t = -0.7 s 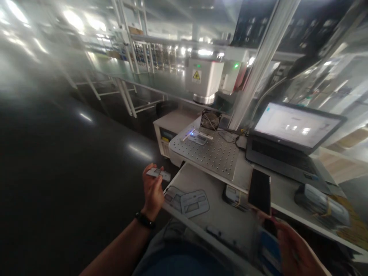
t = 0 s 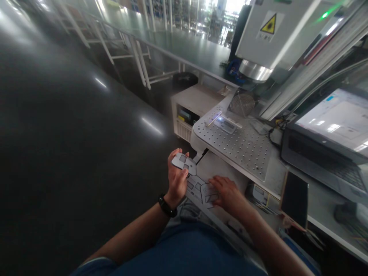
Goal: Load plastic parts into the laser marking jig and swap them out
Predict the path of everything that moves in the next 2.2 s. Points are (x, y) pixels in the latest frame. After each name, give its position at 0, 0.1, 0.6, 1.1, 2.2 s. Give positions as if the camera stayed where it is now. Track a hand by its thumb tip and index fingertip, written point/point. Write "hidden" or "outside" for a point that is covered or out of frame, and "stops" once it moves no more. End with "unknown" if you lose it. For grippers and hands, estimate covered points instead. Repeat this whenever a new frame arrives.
gray plastic cover plate with cutouts: (210, 195) (212, 197) (223, 173) (201, 190) (201, 190)
right hand: (217, 203)/(210, 181) (216, 201)/(209, 182) (222, 182)/(220, 182) (217, 184)/(215, 180) (235, 201)/(228, 195)

